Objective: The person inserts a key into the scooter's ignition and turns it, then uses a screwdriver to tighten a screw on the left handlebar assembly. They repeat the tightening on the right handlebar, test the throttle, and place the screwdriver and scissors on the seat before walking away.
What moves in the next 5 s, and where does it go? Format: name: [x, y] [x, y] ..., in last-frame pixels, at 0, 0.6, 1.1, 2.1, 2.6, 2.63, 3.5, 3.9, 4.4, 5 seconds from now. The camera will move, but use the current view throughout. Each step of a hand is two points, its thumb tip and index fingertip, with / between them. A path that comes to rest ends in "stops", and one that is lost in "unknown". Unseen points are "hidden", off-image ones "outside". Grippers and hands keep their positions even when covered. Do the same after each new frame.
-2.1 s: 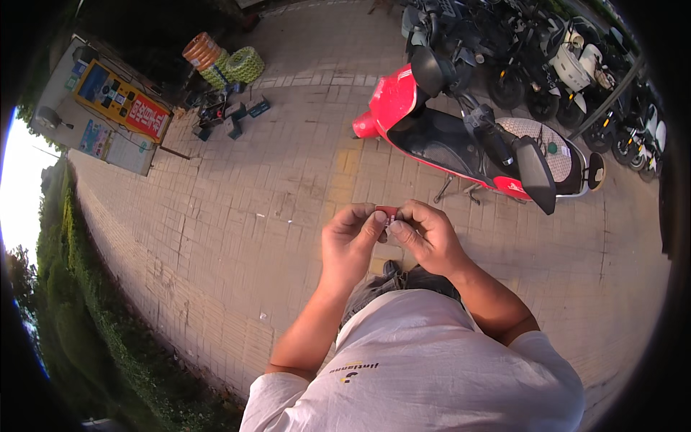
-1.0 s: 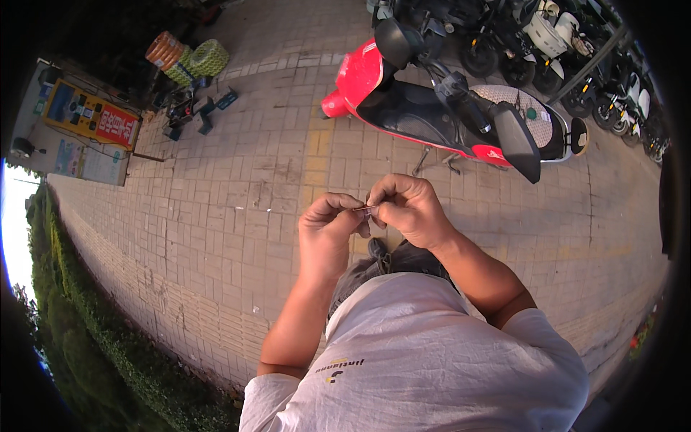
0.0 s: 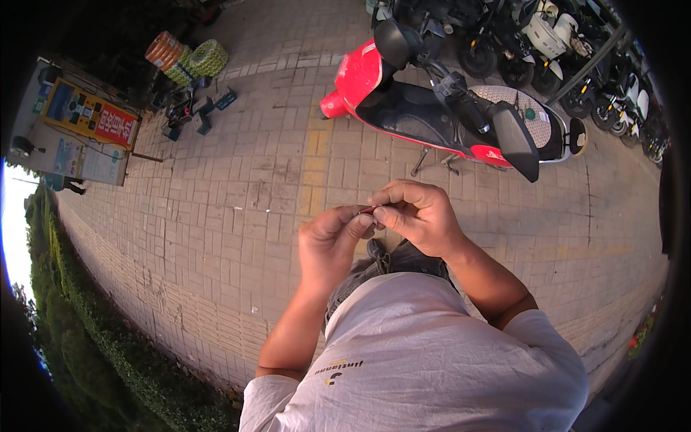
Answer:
small red shim strip: [368, 210] [386, 193] [428, 208] [484, 229] [458, 223] [453, 220] [296, 121] [290, 67] [300, 21] [323, 10]
left hand: [364, 218]/[368, 211] [386, 205]/[383, 190] [438, 173]/[435, 178] [484, 233]/[479, 238] [451, 220]/[451, 226] [445, 218]/[444, 223] [287, 126]/[291, 122] [282, 66]/[285, 72] [293, 19]/[294, 26] [318, 6]/[319, 12]
right hand: [380, 213]/[370, 205] [396, 194]/[384, 195] [438, 173]/[435, 186] [496, 238]/[490, 240] [460, 223]/[456, 227] [456, 219]/[452, 223] [305, 116]/[299, 118] [296, 62]/[294, 66] [307, 16]/[304, 23] [327, 8]/[325, 15]

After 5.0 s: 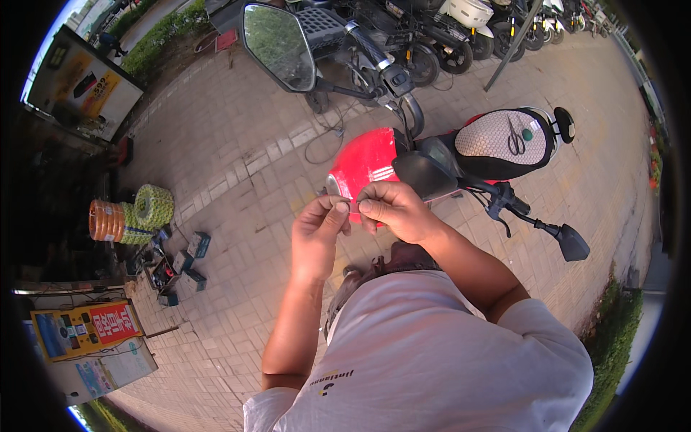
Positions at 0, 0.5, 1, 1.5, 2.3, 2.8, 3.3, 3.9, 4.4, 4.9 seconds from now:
small red shim strip: [353, 206] [389, 165] [388, 140] [397, 125] [402, 121] [400, 107] stops
black rearview mirror with brake lever mount: [278, 48] [278, 48] [278, 48] [278, 48] [278, 48] [278, 48] [285, 30] [293, 17] stops
left hand: [342, 203]/[346, 209] [383, 161]/[388, 168] [379, 138]/[383, 144] [396, 127]/[397, 133] [396, 119]/[398, 121] [353, 90]/[374, 92] [362, 85]/[384, 89] stops
right hand: [361, 204]/[358, 211] [394, 161]/[392, 169] [394, 133]/[393, 132] [401, 132]/[397, 124] [405, 125]/[397, 115] [401, 112]/[399, 105] stops

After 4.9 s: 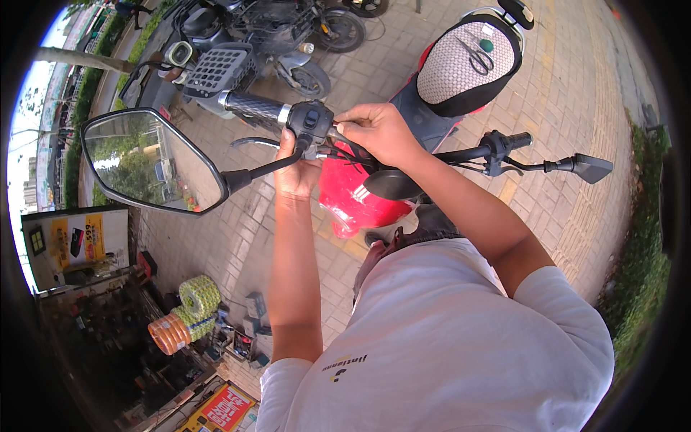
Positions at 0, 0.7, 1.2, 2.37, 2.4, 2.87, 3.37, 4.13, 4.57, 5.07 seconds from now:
black rearview mirror with brake lever mount: [154, 161] [159, 148] [181, 80] [150, 137] [150, 137] [150, 137] [129, 155] [132, 159] [131, 168] [133, 172]
throttle grip with black switch housing: [293, 114] [295, 116] [300, 106] [300, 106] [300, 106] [318, 108] stops
left hand: [283, 131]/[305, 114] [288, 129]/[309, 116] [294, 108]/[309, 103] [258, 125]/[252, 131] [247, 117]/[241, 118] [300, 131]/[329, 108] [306, 124]/[326, 110] [308, 126]/[326, 110] [304, 127]/[326, 108] [310, 129]/[330, 111]
right hand: [340, 129]/[333, 125] [341, 134]/[336, 125] [345, 125]/[342, 117] [341, 130]/[326, 103] [341, 130]/[327, 102] [336, 129]/[328, 107] [334, 129]/[332, 119] [334, 127]/[335, 115] [335, 127]/[337, 105] [335, 126]/[339, 115]

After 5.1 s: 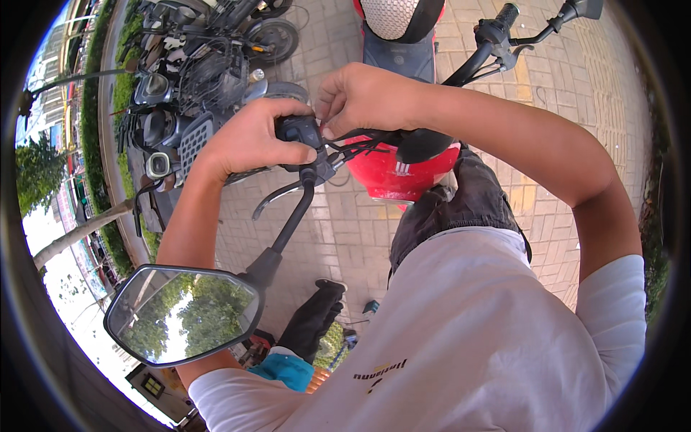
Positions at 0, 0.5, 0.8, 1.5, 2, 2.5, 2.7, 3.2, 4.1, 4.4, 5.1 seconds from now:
black rearview mirror with brake lever mount: [182, 315] [185, 318] [192, 322] [162, 293] [178, 294] [162, 276] [161, 275] [167, 285] [162, 265] [171, 277] [176, 304]
left hand: [307, 156]/[312, 123] [304, 159]/[310, 122] [303, 162]/[308, 122] [303, 147]/[309, 116] [301, 151]/[281, 110] [299, 145]/[287, 106] [299, 145]/[288, 108] [293, 150]/[286, 110] [303, 147]/[288, 117] [304, 151]/[288, 123] [302, 159]/[299, 113]
right hand: [328, 134]/[323, 119] [328, 137]/[327, 130] [330, 137]/[327, 129] [321, 129]/[320, 127] [321, 130]/[323, 126] [318, 121]/[321, 124] [319, 129]/[322, 124] [323, 126]/[324, 124] [329, 134]/[329, 131] [330, 134]/[332, 130] [326, 142]/[328, 134]

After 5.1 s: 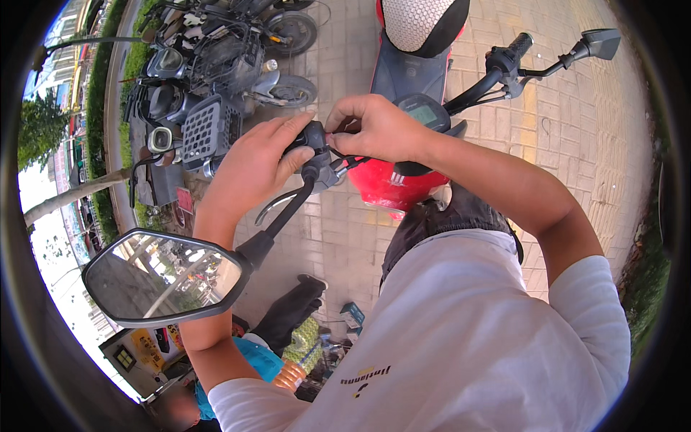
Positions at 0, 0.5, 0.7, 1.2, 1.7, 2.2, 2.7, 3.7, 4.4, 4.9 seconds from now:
black rearview mirror with brake lever mount: [165, 278] [163, 302] [156, 297] [159, 304] [162, 299] [162, 281] [181, 265] [156, 202] [153, 192] [150, 220]
throttle grip with black switch housing: [308, 136] [296, 142] [296, 140] [297, 141] [305, 141] [304, 134] [288, 138] [287, 136] [284, 132] [285, 139]
left hand: [303, 157]/[307, 112] [309, 165]/[311, 132] [311, 164]/[311, 133] [312, 165]/[312, 133] [317, 160]/[316, 124] [316, 149]/[307, 112] [298, 188]/[306, 152] [288, 157]/[299, 133] [286, 154]/[297, 133] [281, 162]/[297, 135]
right hand: [329, 143]/[332, 136] [329, 149]/[331, 143] [330, 145]/[335, 142] [332, 144]/[335, 143] [331, 144]/[335, 139] [331, 140]/[337, 135] [333, 132]/[338, 127] [330, 126]/[336, 126] [333, 128]/[332, 121] [344, 132]/[333, 126]

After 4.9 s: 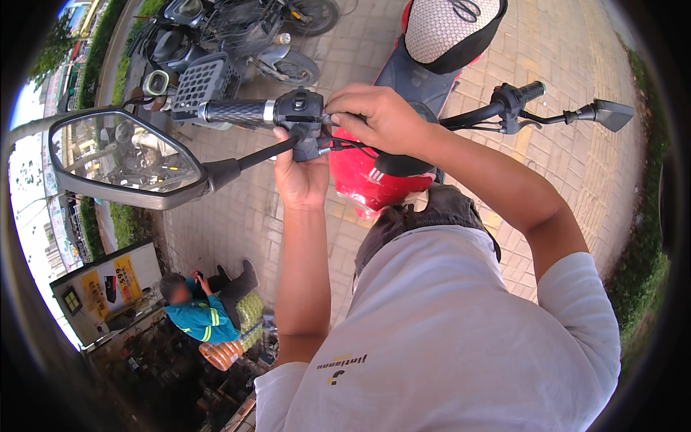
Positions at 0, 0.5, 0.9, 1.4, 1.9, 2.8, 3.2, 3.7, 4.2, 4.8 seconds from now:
black rearview mirror with brake lever mount: [130, 158] [181, 126] [172, 128] [137, 161] [130, 166] [109, 184] [115, 173] [127, 157] [127, 110] [138, 95]
throttle grip with black switch housing: [281, 110] [299, 106] [293, 106] [278, 113] [277, 113] [272, 117] [274, 114] [300, 110] [312, 110] [308, 107]
left hand: [271, 131]/[293, 110] [296, 125]/[307, 113] [288, 127]/[305, 110] [272, 134]/[291, 112] [271, 136]/[291, 113] [260, 137]/[278, 116] [267, 170]/[267, 163] [303, 144]/[303, 84] [315, 142]/[315, 87] [311, 139]/[316, 85]
right hand: [340, 119]/[330, 110] [346, 113]/[341, 111] [335, 109]/[337, 109] [323, 115]/[323, 115] [332, 105]/[326, 108] [312, 148]/[305, 96] [312, 144]/[307, 95] [318, 142]/[312, 91] [328, 85]/[314, 99] [321, 92]/[312, 99]

